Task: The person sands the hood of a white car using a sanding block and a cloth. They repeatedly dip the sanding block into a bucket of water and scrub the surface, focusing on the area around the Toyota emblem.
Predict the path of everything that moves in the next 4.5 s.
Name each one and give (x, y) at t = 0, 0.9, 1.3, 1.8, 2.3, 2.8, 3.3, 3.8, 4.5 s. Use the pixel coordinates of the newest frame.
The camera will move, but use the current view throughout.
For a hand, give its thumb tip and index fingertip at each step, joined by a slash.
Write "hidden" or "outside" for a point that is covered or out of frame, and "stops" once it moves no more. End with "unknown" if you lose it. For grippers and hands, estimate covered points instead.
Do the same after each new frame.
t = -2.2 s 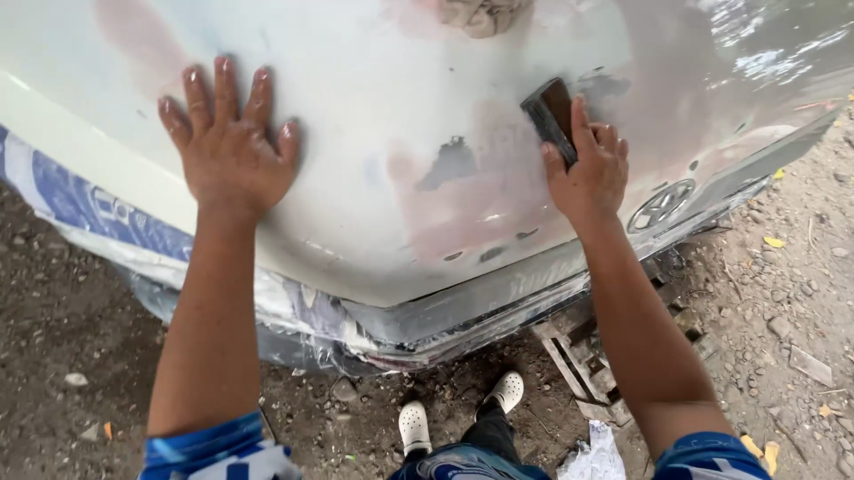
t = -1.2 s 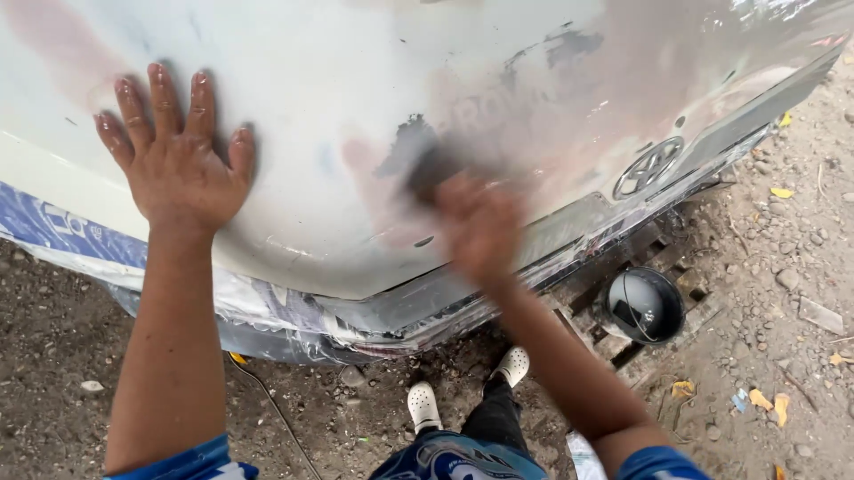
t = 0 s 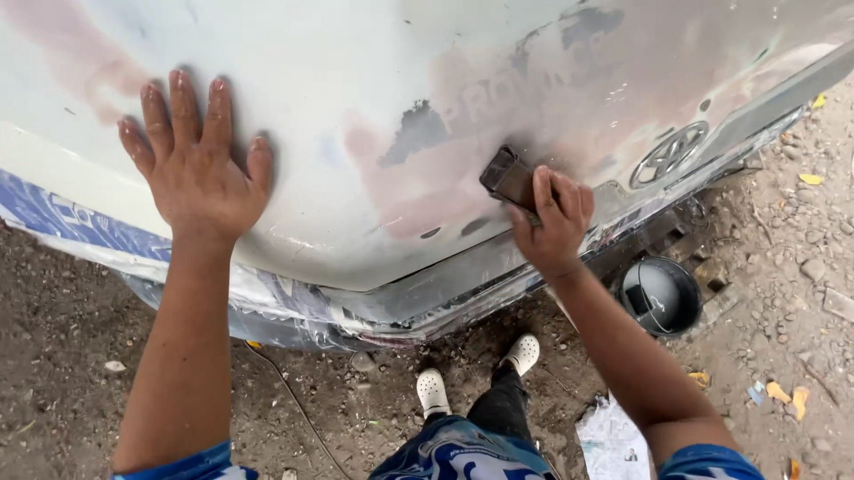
dark rectangular sanding block: (520, 184) (548, 135) (540, 151) (449, 245) (514, 205) (595, 151) (539, 150) (490, 170) (607, 175)
left hand: (256, 135)/(221, 76) (401, 283)/(411, 239) (467, 292)/(461, 241) (327, 212)/(313, 142) (318, 194)/(293, 127) (318, 184)/(293, 127) (321, 159)/(287, 99) (419, 186)/(418, 106) (436, 224)/(452, 160)
right hand: (502, 201)/(516, 176) (542, 160)/(567, 112) (535, 168)/(557, 126) (427, 266)/(409, 258) (489, 223)/(500, 224) (578, 155)/(614, 147) (518, 159)/(558, 154) (488, 170)/(531, 164) (619, 148)/(646, 139)

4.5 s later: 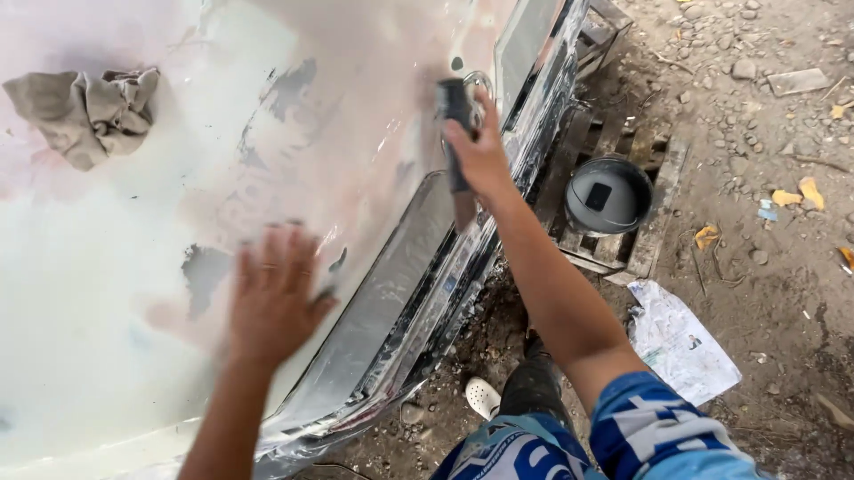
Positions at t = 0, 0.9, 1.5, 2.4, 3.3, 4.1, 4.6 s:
dark rectangular sanding block: (458, 149) (487, 271) (517, 277) (431, 229) (428, 195) (515, 168) (509, 204)
left hand: (335, 295)/(309, 235) (433, 228)/(430, 211) (459, 210)/(450, 188) (359, 149)/(358, 117) (358, 152)/(356, 119) (435, 262)/(432, 198) (462, 241)/(462, 175)
right hand: (446, 125)/(469, 97) (487, 242)/(495, 219) (518, 248)/(524, 224) (422, 241)/(447, 200) (427, 186)/(456, 160) (532, 131)/(520, 126) (514, 170)/(515, 155)

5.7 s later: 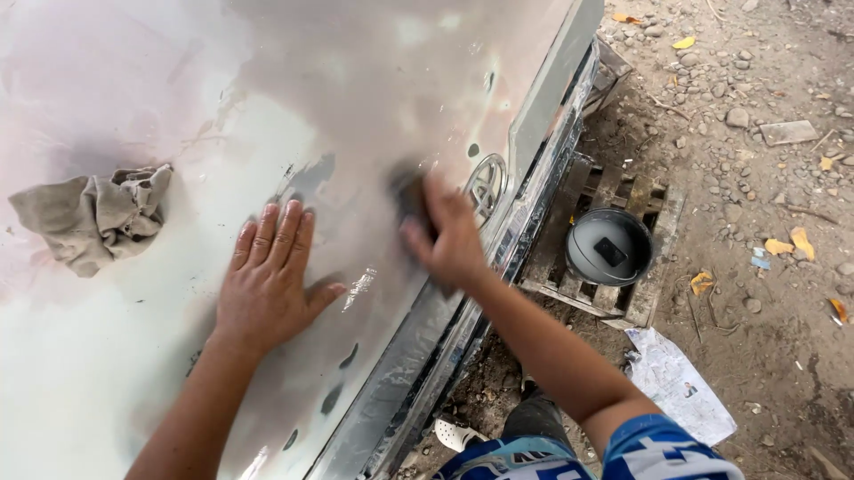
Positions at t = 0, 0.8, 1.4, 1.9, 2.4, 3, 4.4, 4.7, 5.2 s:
dark rectangular sanding block: (419, 220) (466, 184) (424, 215) (450, 180) (406, 216) (424, 201) (450, 143) (454, 129) (390, 185)
right hand: (409, 230)/(433, 173) (454, 166)/(480, 160) (417, 186)/(456, 157) (449, 145)/(485, 135) (383, 205)/(414, 152) (403, 180)/(446, 138) (426, 119)/(469, 84) (421, 107)/(455, 73) (374, 169)/(405, 115)

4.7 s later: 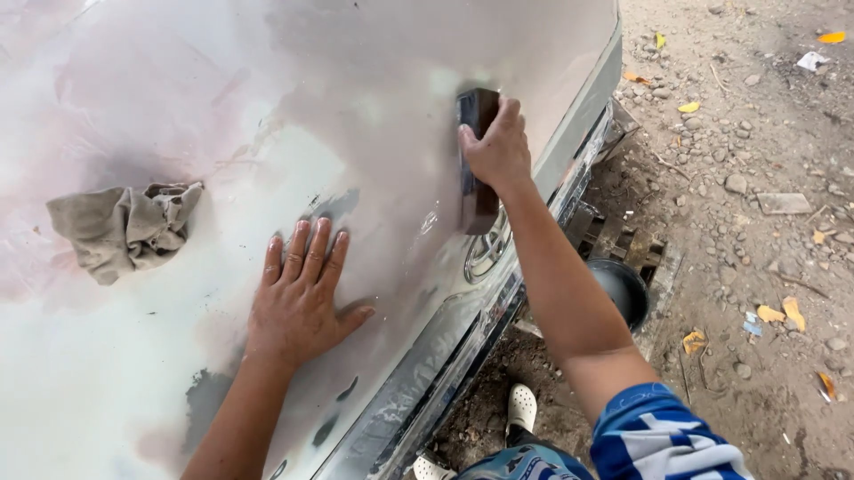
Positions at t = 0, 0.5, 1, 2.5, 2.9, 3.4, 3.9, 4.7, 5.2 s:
dark rectangular sanding block: (479, 160) (413, 208) (426, 187) (472, 226) (471, 228) (413, 283) (451, 240) (491, 213) (605, 255)
left hand: (371, 309)/(339, 232) (372, 305)/(337, 228) (372, 307)/(337, 227) (373, 313)/(338, 233) (376, 309)/(339, 233) (372, 305)/(338, 236) (375, 316)/(339, 242) (380, 327)/(356, 258) (506, 277)/(497, 206)
right hand: (450, 138)/(485, 108) (399, 192)/(434, 144) (406, 174)/(434, 126) (454, 207)/(491, 195) (469, 210)/(503, 204) (415, 252)/(456, 219) (438, 220)/(477, 184) (484, 184)/(519, 160) (607, 218)/(592, 221)

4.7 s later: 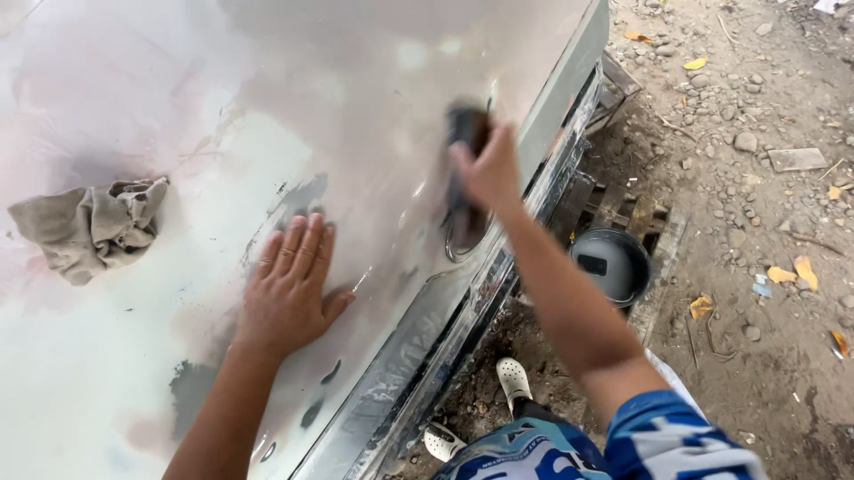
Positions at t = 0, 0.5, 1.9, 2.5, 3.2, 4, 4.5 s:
dark rectangular sanding block: (466, 176) (582, 213) (469, 77) outside (346, 28) outside outside
left hand: (354, 291)/(326, 224) (482, 240)/(471, 168) (330, 25)/(261, 8) (349, 100)/(265, 91) (226, 99)/(145, 107) (356, 93)/(279, 80) (236, 109)/(150, 123)
right hand: (456, 146)/(491, 120) (583, 175)/(570, 179) (465, 105)/(442, 67) (317, 3)/outside (349, 64)/(297, 34) (320, 8)/outside outside

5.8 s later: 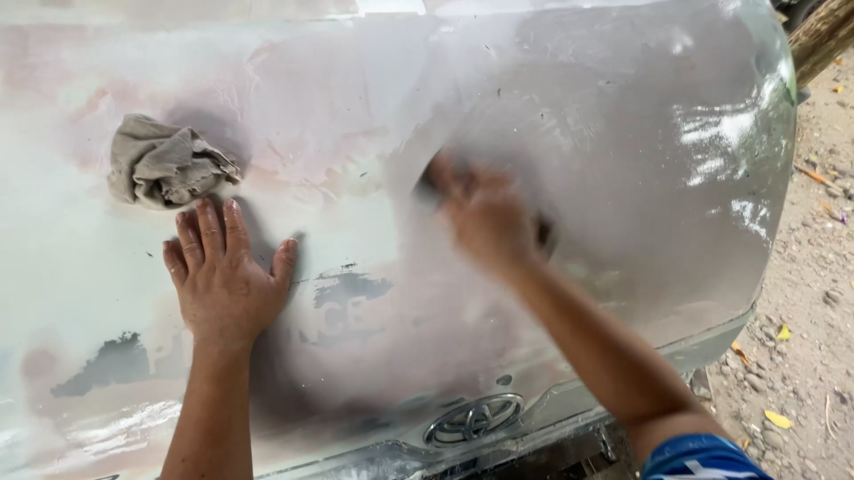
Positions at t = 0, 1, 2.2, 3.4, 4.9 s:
dark rectangular sanding block: (480, 203) (510, 186) (496, 240) (546, 190) (525, 141)
left hand: (289, 243)/(224, 201) (284, 237)/(221, 194) (269, 237)/(207, 199) (377, 199)/(350, 135) (361, 198)/(331, 133)
right hand: (464, 180)/(479, 125) (438, 228)/(434, 186) (524, 211)/(540, 179) (518, 183)/(521, 147) (500, 138)/(510, 82)

